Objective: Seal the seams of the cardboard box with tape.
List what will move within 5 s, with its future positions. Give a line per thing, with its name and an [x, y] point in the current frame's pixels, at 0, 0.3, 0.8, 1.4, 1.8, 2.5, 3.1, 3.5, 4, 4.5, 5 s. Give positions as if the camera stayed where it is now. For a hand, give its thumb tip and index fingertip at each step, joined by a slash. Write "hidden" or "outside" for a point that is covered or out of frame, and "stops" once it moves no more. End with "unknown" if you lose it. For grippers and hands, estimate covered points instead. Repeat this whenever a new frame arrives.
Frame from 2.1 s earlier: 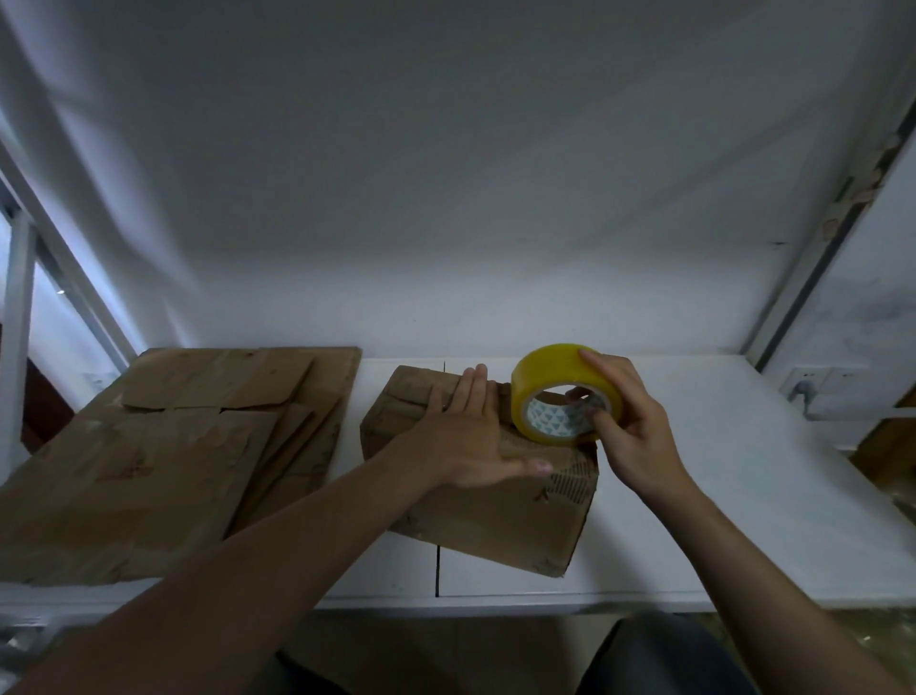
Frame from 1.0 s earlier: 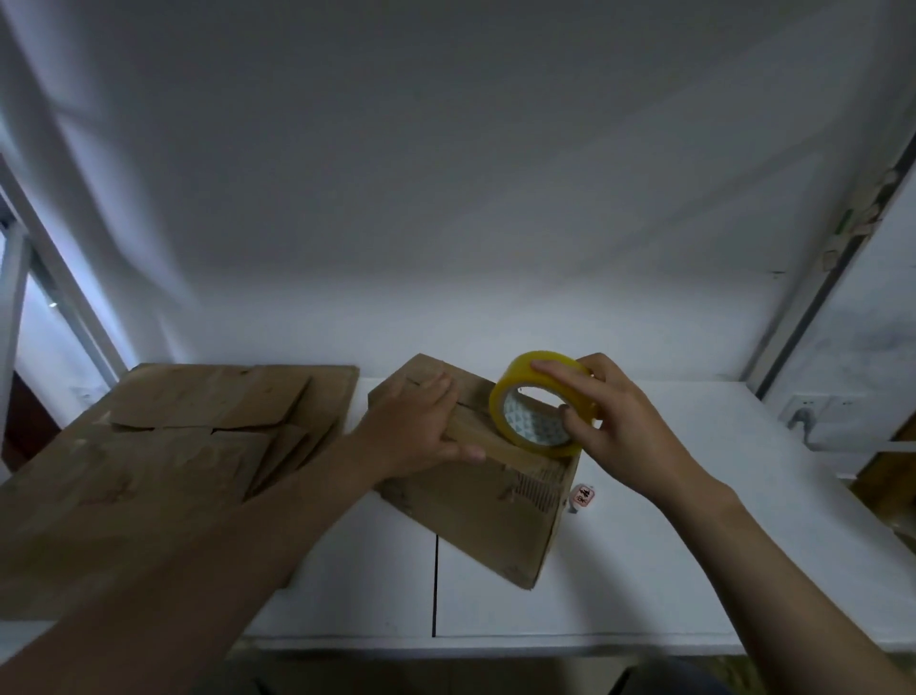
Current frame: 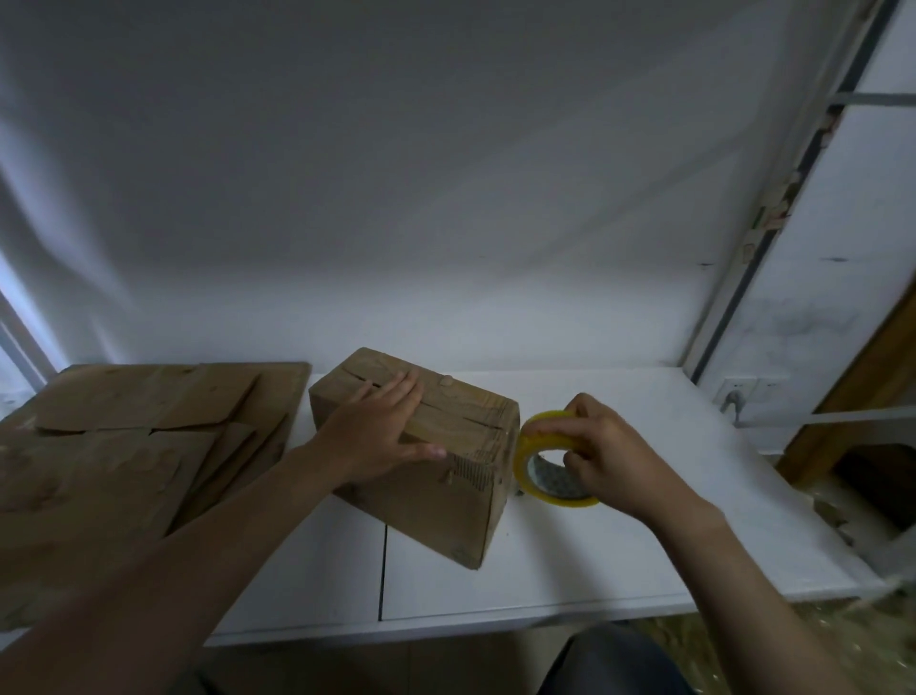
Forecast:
brown cardboard box: [418, 454] [416, 454] [404, 441] [375, 429] [365, 407] [371, 399] [373, 404] [381, 407] stops
yellow tape roll: [561, 459] [547, 467] [506, 487] [377, 511] [354, 479] [372, 483] [373, 534] stops
small white and red cutter: [519, 478] [519, 478] [519, 478] [519, 478] hidden hidden hidden hidden [524, 478] [512, 485] [384, 464]
left hand: [446, 449]/[422, 376] [479, 455]/[463, 397] [459, 460]/[474, 415] [350, 450]/[372, 431] [332, 422]/[348, 399] [371, 459]/[365, 447] [370, 478]/[366, 471] [376, 480]/[364, 471] [376, 485]/[360, 472] [374, 482]/[367, 472] [368, 477]/[365, 474]
right hand: [576, 456]/[521, 430] [562, 464]/[514, 435] [517, 489]/[482, 434] [334, 540]/[358, 449] [378, 397]/[372, 404] [352, 413]/[349, 383] [363, 457]/[353, 382] [410, 414]/[419, 372] [554, 497]/[521, 482] [514, 486]/[524, 498] [383, 467]/[381, 462]

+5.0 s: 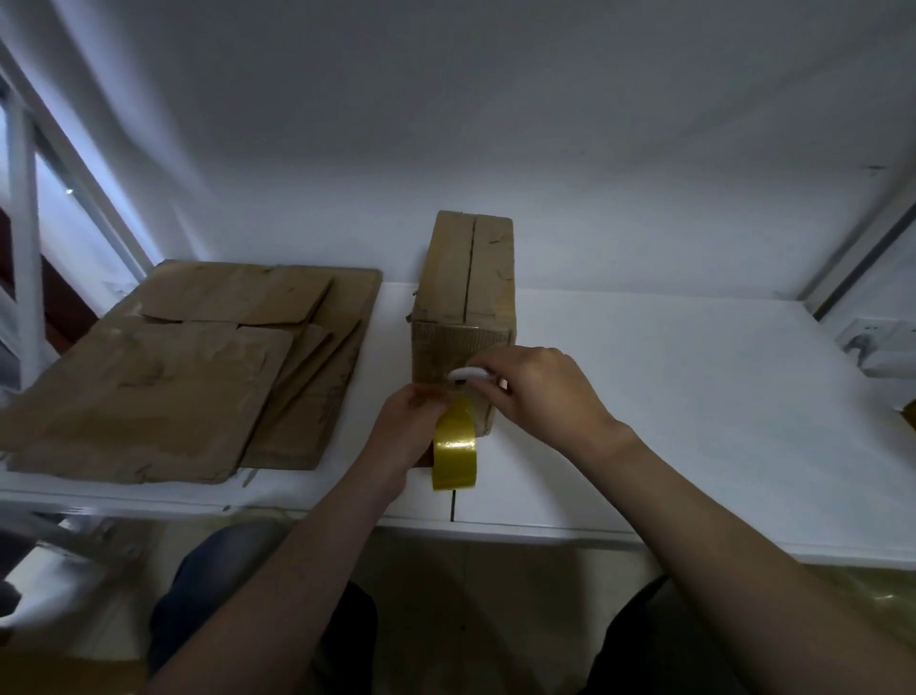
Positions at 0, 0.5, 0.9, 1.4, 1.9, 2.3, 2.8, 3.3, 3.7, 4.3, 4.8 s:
yellow tape roll: [454, 443] [447, 439] [444, 462] [431, 453] [417, 434] [414, 443] [441, 407] [468, 362] [499, 361] [557, 363] [572, 330]
small white and red cutter: [469, 375] [476, 373] [570, 426] [561, 454] stops
left hand: [448, 387]/[444, 384] [447, 388]/[445, 383] [453, 414]/[447, 407] [430, 400]/[436, 396] [412, 372]/[420, 373] [404, 381]/[409, 383] [418, 364]/[427, 361] [416, 329]/[418, 336] [412, 306]/[415, 317] [345, 278]/[348, 292] [376, 287]/[378, 291]
right hand: [467, 379]/[464, 373] [468, 372]/[481, 377] [568, 427]/[560, 417] [541, 412]/[545, 375] [429, 334]/[439, 299] [439, 374]/[446, 293] [411, 431]/[445, 365] [472, 403]/[460, 352] [488, 388]/[477, 333] [540, 374]/[521, 331] [556, 341]/[532, 310]

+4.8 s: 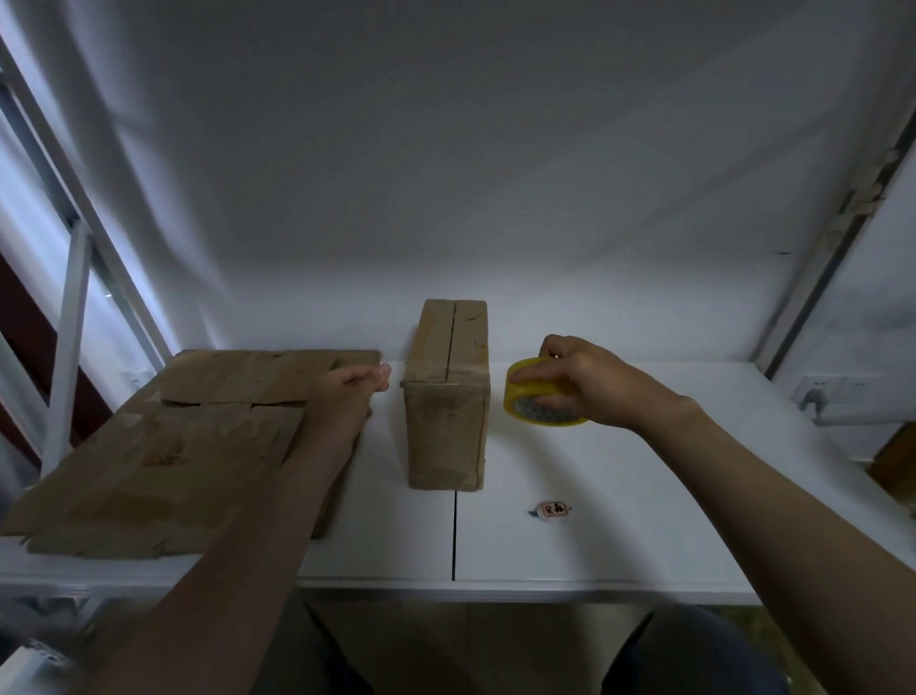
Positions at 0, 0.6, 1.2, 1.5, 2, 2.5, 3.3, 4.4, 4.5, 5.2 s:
yellow tape roll: [545, 393] [517, 391] [512, 393] [512, 393] [513, 393] [505, 392] [485, 404] [480, 401] [482, 406] [467, 423]
left hand: [383, 364]/[385, 367] [395, 375]/[400, 376] [400, 369]/[378, 351] [396, 346]/[396, 332] [489, 380]/[466, 355] [413, 349]/[402, 344] [416, 389]/[399, 371] [440, 385]/[427, 356] [439, 384]/[427, 357] [444, 393]/[432, 360]
right hand: [533, 401]/[511, 377] [512, 404]/[490, 383] [507, 404]/[489, 384] [509, 408]/[489, 383] [507, 400]/[487, 381] [504, 402]/[484, 379] [448, 394]/[466, 362] [466, 422]/[472, 379] [468, 423]/[473, 382] [456, 428]/[458, 386]

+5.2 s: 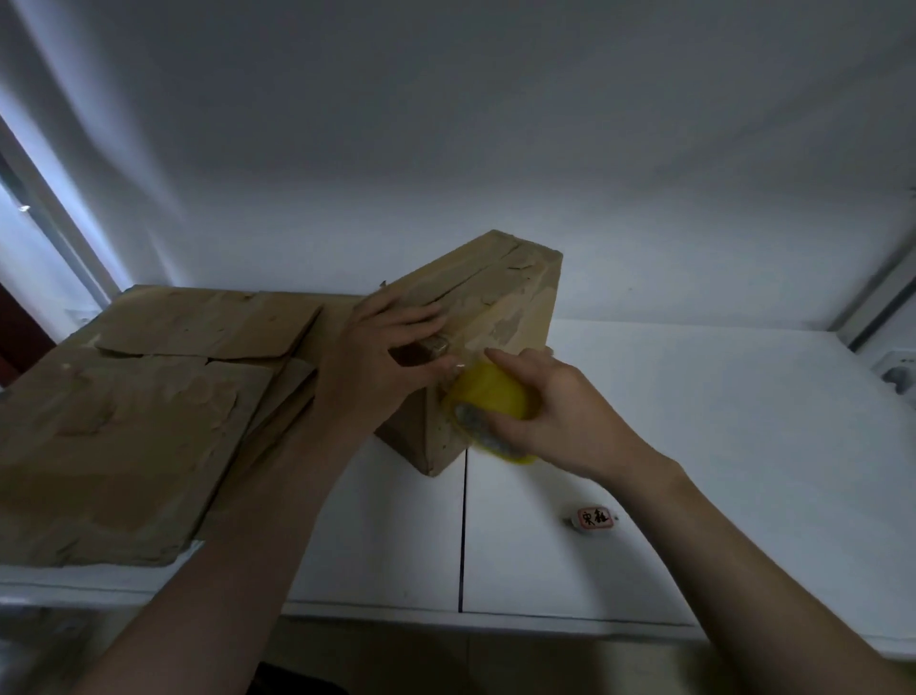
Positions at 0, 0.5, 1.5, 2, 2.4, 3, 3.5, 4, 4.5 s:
brown cardboard box: [461, 337] [475, 335] stops
yellow tape roll: [491, 408] [451, 419] [464, 411] [474, 410] [463, 414] [465, 418] [458, 440] [444, 451] [429, 461]
small white and red cutter: [593, 519] [593, 519] [589, 514] [573, 416] [438, 328] [425, 346] [478, 340] [525, 428] [536, 491]
left hand: [459, 363]/[443, 313] [397, 344]/[370, 325] [435, 375]/[427, 363] [439, 375]/[432, 363] [441, 373]/[434, 366] [431, 378]/[429, 363] [437, 392]/[438, 379] [437, 407]/[427, 390] [435, 413]/[426, 398]
right hand: [475, 416]/[478, 352] [430, 438]/[438, 371] [600, 539]/[595, 519] [567, 423]/[556, 423] [436, 338]/[434, 330] [421, 348]/[424, 340] [475, 354]/[479, 342] [523, 431]/[510, 419] [544, 443]/[530, 424]

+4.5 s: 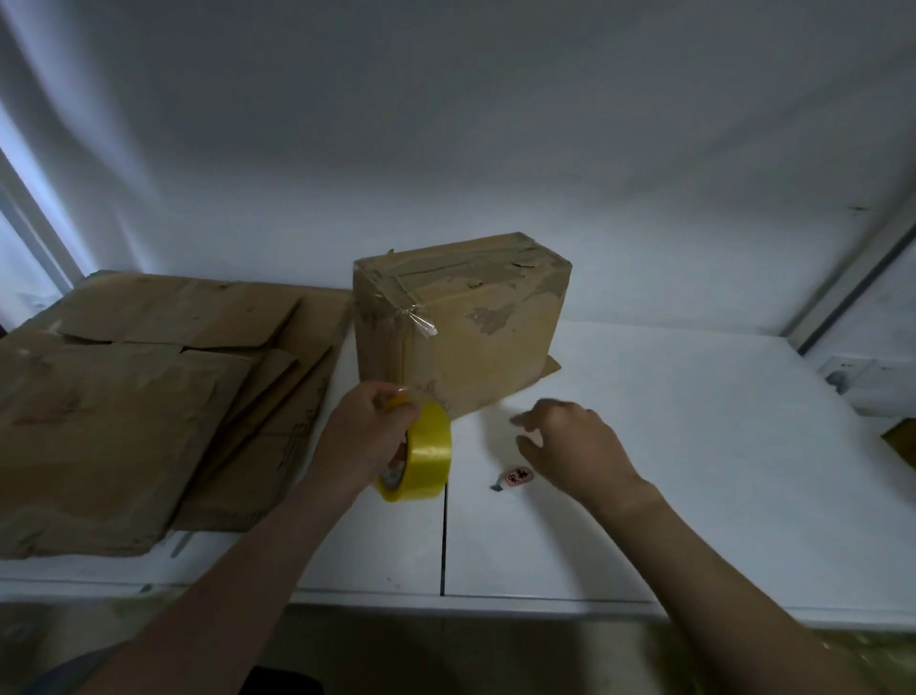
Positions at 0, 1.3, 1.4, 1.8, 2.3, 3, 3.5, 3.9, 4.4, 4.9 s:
brown cardboard box: [461, 324] [467, 327] [465, 324] [464, 322] [436, 326] [433, 337] [423, 373] [413, 371] stops
yellow tape roll: [415, 449] [376, 423] [396, 427] [436, 393] [400, 334] [368, 373] [329, 428] [319, 476] [421, 432] [487, 443]
left hand: [422, 402]/[412, 388] [377, 370]/[374, 358] [394, 378]/[392, 364] [430, 351]/[419, 332] [399, 303]/[382, 282] [356, 324]/[358, 307] [315, 360]/[316, 340] [303, 388]/[310, 367] [372, 363]/[373, 365] [393, 354]/[409, 352]
right hand: [524, 434]/[511, 416] [407, 292]/[399, 272] [438, 269]/[431, 254] [521, 273]/[525, 266] [507, 305]/[482, 291] [460, 337]/[459, 283] [436, 401]/[451, 332] [358, 418]/[392, 340] [408, 481]/[401, 397] [472, 464]/[440, 386]

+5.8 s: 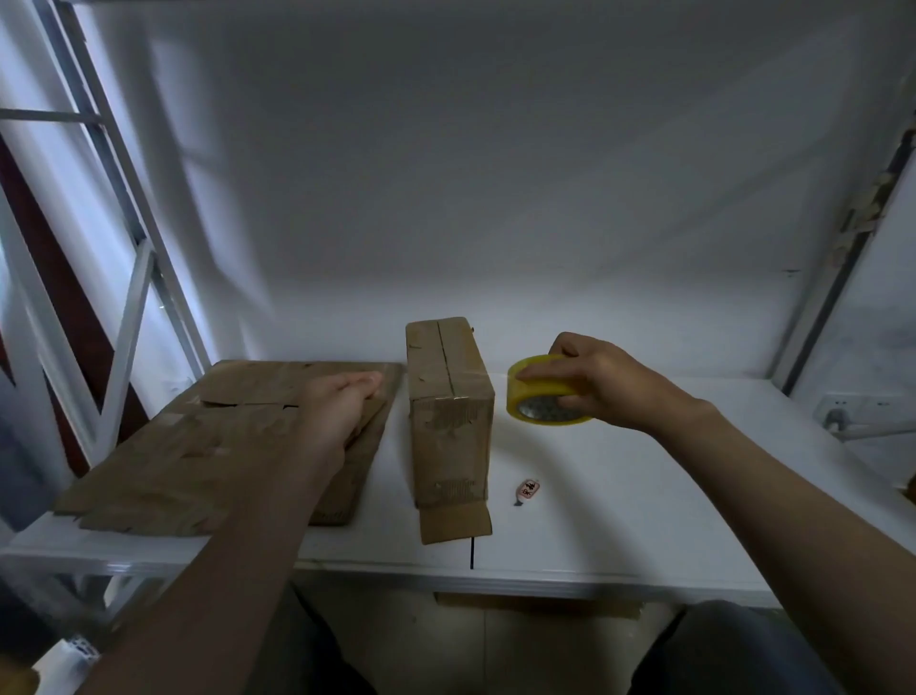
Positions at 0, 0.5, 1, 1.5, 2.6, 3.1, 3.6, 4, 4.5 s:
brown cardboard box: [451, 418] [451, 418] [451, 418] [451, 418] [438, 413] [442, 411] [439, 408] [446, 393] [450, 391]
yellow tape roll: [547, 390] [533, 392] [509, 397] [491, 397] [492, 394] [485, 399] [482, 398] [470, 393] [475, 400]
left hand: [375, 376]/[382, 374] [377, 394]/[378, 395] [398, 390]/[406, 395] [373, 370]/[387, 376] [422, 368]/[398, 367] [423, 388]/[407, 370] [398, 391]/[398, 393] [427, 384]/[384, 364] [447, 378]/[422, 356]
right hand: [551, 402]/[522, 372] [533, 404]/[506, 382] [507, 412]/[485, 386] [487, 410]/[471, 383] [493, 403]/[471, 374] [449, 387]/[469, 358] [458, 391]/[459, 370] [454, 406]/[457, 362] [460, 408]/[469, 375]

